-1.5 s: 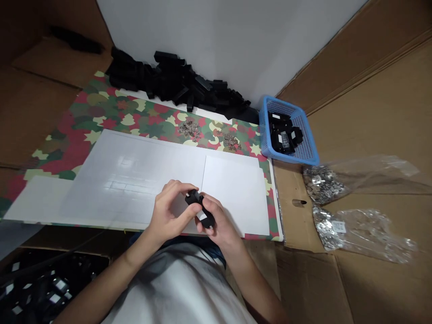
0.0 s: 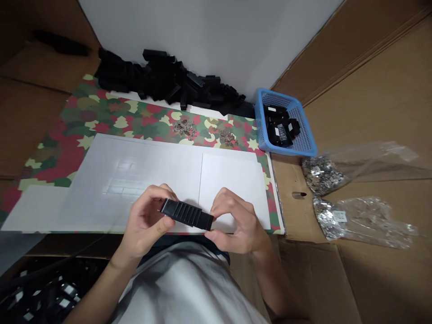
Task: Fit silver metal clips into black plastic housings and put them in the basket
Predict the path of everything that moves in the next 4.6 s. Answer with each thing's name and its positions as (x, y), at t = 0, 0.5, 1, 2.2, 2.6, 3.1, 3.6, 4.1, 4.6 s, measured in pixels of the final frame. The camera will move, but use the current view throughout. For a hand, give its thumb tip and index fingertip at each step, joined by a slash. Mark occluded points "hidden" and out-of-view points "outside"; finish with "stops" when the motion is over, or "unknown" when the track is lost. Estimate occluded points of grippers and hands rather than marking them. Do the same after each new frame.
black plastic housing: (188, 214) (186, 212) (206, 214) hidden hidden hidden hidden hidden hidden
black plastic housing: hidden hidden hidden hidden hidden (180, 100) (186, 155) (177, 185) (166, 181)
left hand: (175, 217)/(173, 205) (177, 217)/(171, 205) (185, 230)/(185, 203) (201, 198)/(200, 189) (162, 59)/(166, 68) (184, 107)/(179, 104) (172, 158)/(170, 168) (172, 187)/(169, 182) (160, 176)/(171, 183)
right hand: (206, 228)/(213, 225) (225, 210)/(223, 206) (216, 221)/(214, 213) (227, 180)/(227, 184) (222, 164)/(224, 170) (227, 156)/(226, 163) (233, 139)/(234, 142) (229, 139)/(230, 140) (228, 138)/(229, 140)

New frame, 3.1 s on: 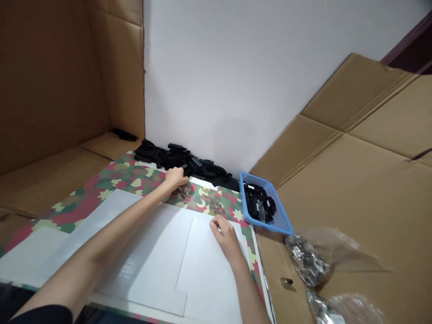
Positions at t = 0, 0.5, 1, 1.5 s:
black plastic housing: (185, 173) (179, 216) (164, 247) (158, 238)
left hand: (187, 177)/(183, 175) (168, 218)/(164, 227) (159, 247)/(158, 242) (156, 232)/(162, 241)
right hand: (213, 223)/(212, 230) (221, 208)/(222, 211) (218, 207)/(218, 208) (217, 207)/(218, 208)

